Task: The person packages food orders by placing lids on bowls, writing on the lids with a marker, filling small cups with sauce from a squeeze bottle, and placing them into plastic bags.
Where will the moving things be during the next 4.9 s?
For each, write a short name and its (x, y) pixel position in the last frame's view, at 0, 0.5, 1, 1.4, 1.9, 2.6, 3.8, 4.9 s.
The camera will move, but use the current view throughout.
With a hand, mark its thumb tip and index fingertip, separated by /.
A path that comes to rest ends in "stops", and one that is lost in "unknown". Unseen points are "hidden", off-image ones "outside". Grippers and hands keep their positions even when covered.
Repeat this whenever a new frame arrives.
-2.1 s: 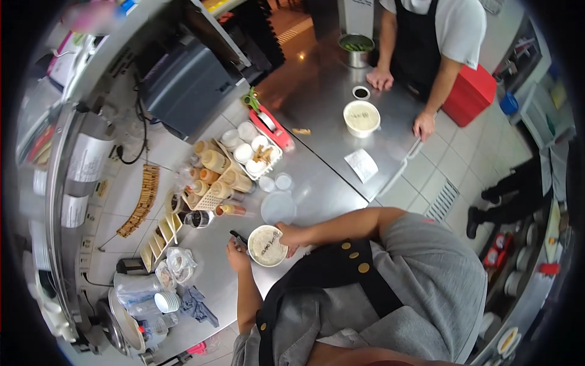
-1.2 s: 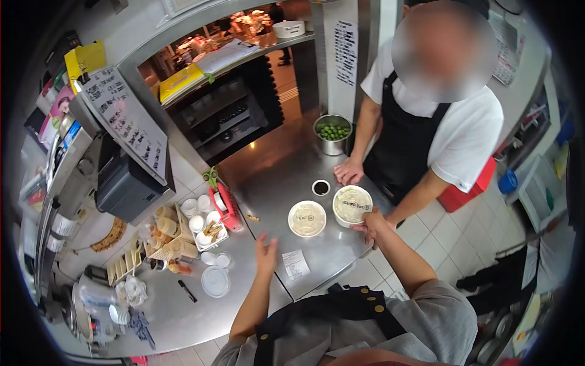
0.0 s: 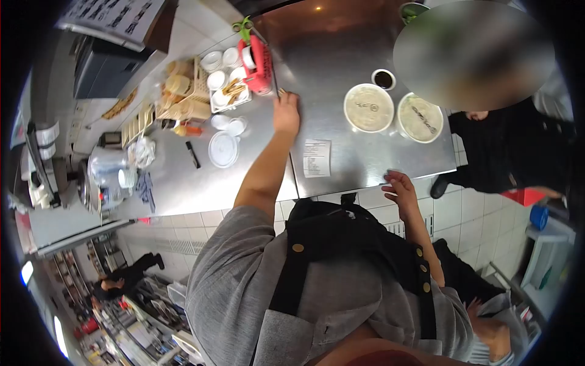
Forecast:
wooden clothespin: (282, 92) (227, 91) hidden hidden hidden hidden hidden hidden
clear sauce cup with hinged lid: hidden hidden hidden hidden hidden hidden (365, 216) (260, 182)
left hand: (296, 105)/(296, 97) (248, 97)/(246, 84) (289, 155)/(294, 141) (286, 160)/(287, 146) (292, 157)/(294, 144) (302, 158)/(303, 146) (296, 156)/(296, 140) (229, 177)/(225, 152)
right hand: (392, 180)/(389, 173) (382, 181)/(378, 189) (327, 243)/(337, 231) outside (427, 273)/(423, 289) (358, 188)/(360, 185) (357, 218)/(374, 211) (254, 172)/(251, 170)

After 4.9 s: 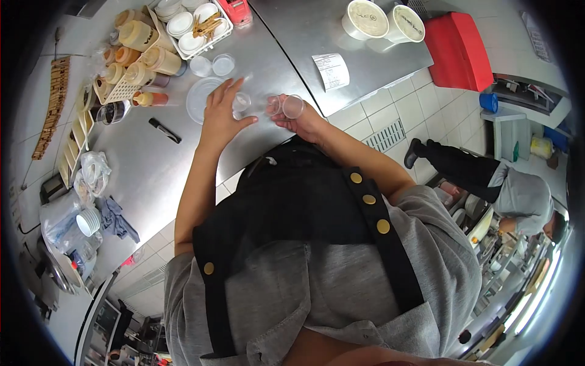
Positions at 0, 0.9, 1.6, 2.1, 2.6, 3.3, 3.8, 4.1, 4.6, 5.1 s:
clear sauce cup with hinged lid: (292, 107) (278, 101) (274, 121) (280, 133) (291, 128) (307, 127) (284, 128) (259, 139) (187, 146) (147, 142)
left hand: (252, 114)/(241, 82) (284, 117)/(282, 95) (265, 133)/(261, 120) (275, 137)/(270, 127) (261, 126)/(248, 107) (253, 120)/(245, 105) (241, 126)/(223, 102) (173, 144)/(163, 138) (70, 148)/(71, 147) (88, 128)/(90, 127)
right hand: (282, 97)/(271, 101) (296, 102)/(295, 109) (302, 124)/(300, 127) (308, 132)/(307, 134) (310, 132)/(310, 133) (317, 122)/(318, 125) (298, 125)/(294, 125) (263, 132)/(257, 131) (197, 132)/(196, 131) (160, 138)/(162, 141)

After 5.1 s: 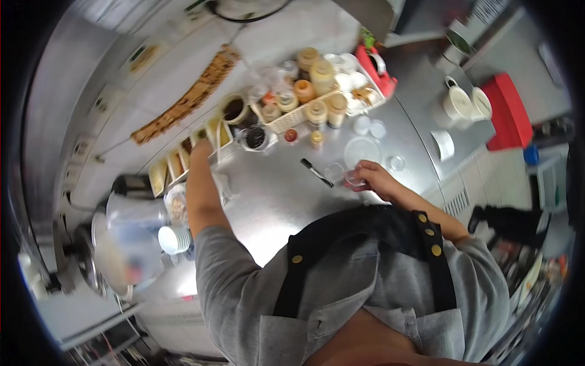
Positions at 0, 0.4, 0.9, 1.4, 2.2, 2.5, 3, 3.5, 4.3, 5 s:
clear sauce cup with hinged lid: (335, 172) (341, 173) (356, 164) (383, 162) (411, 129) (418, 128) (401, 149) (362, 189) (360, 199) (359, 195)
large squeeze bottle of yellow sauce: (323, 76) (323, 76) (323, 76) (323, 76) (323, 76) (321, 75) (324, 125) (308, 225) (299, 229) (296, 225)
left hand: (208, 145)/(208, 146) (207, 143)/(206, 144) (316, 144)/(315, 138) (385, 161)/(387, 157) (346, 83)/(322, 64) (341, 86)/(310, 73) (354, 117)/(304, 101) (334, 224)/(343, 192) (328, 227)/(345, 198) (324, 221)/(341, 193)
right hand: (355, 171)/(354, 174) (360, 174)/(355, 176) (372, 163)/(376, 167) (400, 158)/(398, 159) (429, 132)/(431, 135) (436, 133)/(437, 134) (419, 148)/(419, 150) (377, 177)/(377, 179) (375, 186)/(373, 186) (374, 179)/(373, 181)

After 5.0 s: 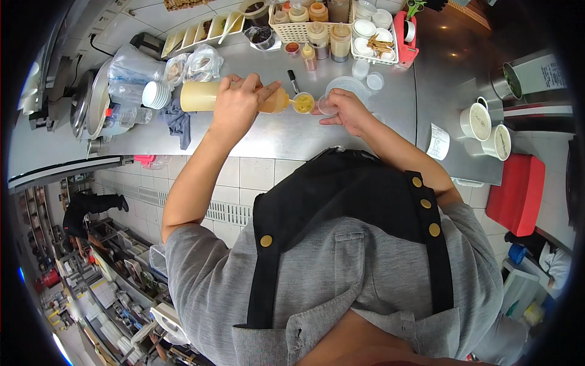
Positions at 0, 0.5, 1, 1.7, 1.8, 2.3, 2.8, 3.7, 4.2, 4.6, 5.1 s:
clear sauce cup with hinged lid: (303, 103) (313, 92) (370, 80) (355, 86) (342, 87) (276, 113) (262, 120) hidden hidden hidden hidden
large squeeze bottle of yellow sauce: (232, 98) (272, 98) outside (340, 1) (341, 8) stops
small clear plastic bag: hidden hidden hidden hidden hidden hidden hidden hidden hidden (109, 85) (85, 86)
left hand: (253, 103)/(279, 82) (276, 114)/(281, 77) outside (344, 15)/outside (344, 31)/(336, 7) (284, 126)/(283, 104) (275, 129)/(267, 113) (161, 102)/(163, 105) (108, 87)/(107, 88) (102, 89)/(103, 89) (63, 98)/(62, 98)
right hand: (327, 98)/(326, 100) (338, 91)/(335, 92) (392, 89)/(391, 91) (376, 92)/(377, 96) (365, 92)/(367, 95) (298, 106)/(297, 107) (283, 140)/(267, 116) (245, 121)/(243, 97) unknown

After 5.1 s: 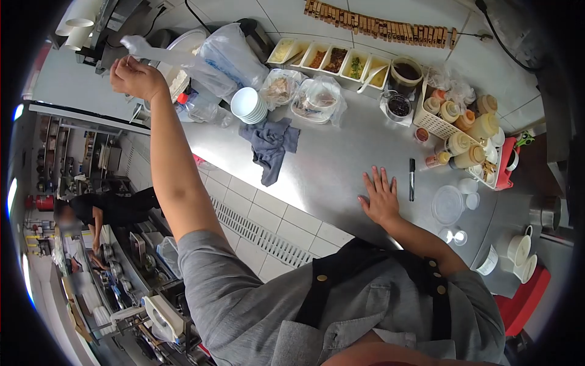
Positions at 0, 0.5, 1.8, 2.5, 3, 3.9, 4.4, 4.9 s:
clear sauce cup with hinged lid: hidden hidden (397, 213) (397, 213) (397, 213) (436, 252) (431, 244) (435, 246)
small clear plastic bag: (169, 58) (244, 74) (455, 227) (457, 238) (441, 239) (424, 240) stops
left hand: (130, 59)/(127, 58) (180, 74)/(190, 62) (463, 270)/(463, 269) (465, 262)/(471, 246) (429, 235)/(438, 237) (424, 254)/(434, 246) (420, 249)/(430, 243) (411, 245)/(420, 239)
right hand: (361, 197)/(367, 173) (360, 192)/(375, 165) (466, 202)/(469, 200) (454, 224)/(457, 216) (449, 236)/(446, 232) (423, 246)/(428, 234) (422, 248)/(429, 232) (433, 253)/(444, 234)

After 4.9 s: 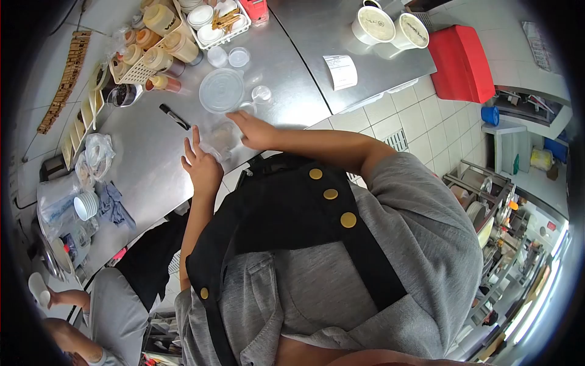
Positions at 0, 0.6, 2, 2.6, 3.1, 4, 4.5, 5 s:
clear sauce cup with hinged lid: (222, 139) (218, 139) hidden hidden hidden (235, 130) stops
smaller clear cup with hinged lid: (255, 102) (255, 102) (255, 102) (255, 102) (255, 102) (251, 101) (264, 78) (272, 69)
small clear plastic bag: (220, 142) (211, 141) (210, 142) (210, 134) (204, 129) (208, 109) stops
left hand: (210, 161)/(211, 148) (169, 164)/(169, 163) (209, 155)/(201, 144) (215, 147)/(209, 131) (208, 150)/(206, 148) (189, 134)/(168, 118) (260, 99)/(256, 70) (280, 79)/(274, 54)
right hand: (238, 141)/(223, 119) (223, 152)/(216, 132) (221, 141)/(214, 139) (215, 143)/(210, 134) (227, 144)/(225, 140) (240, 111)/(245, 100) (257, 82)/(266, 77) (288, 63)/(276, 61)

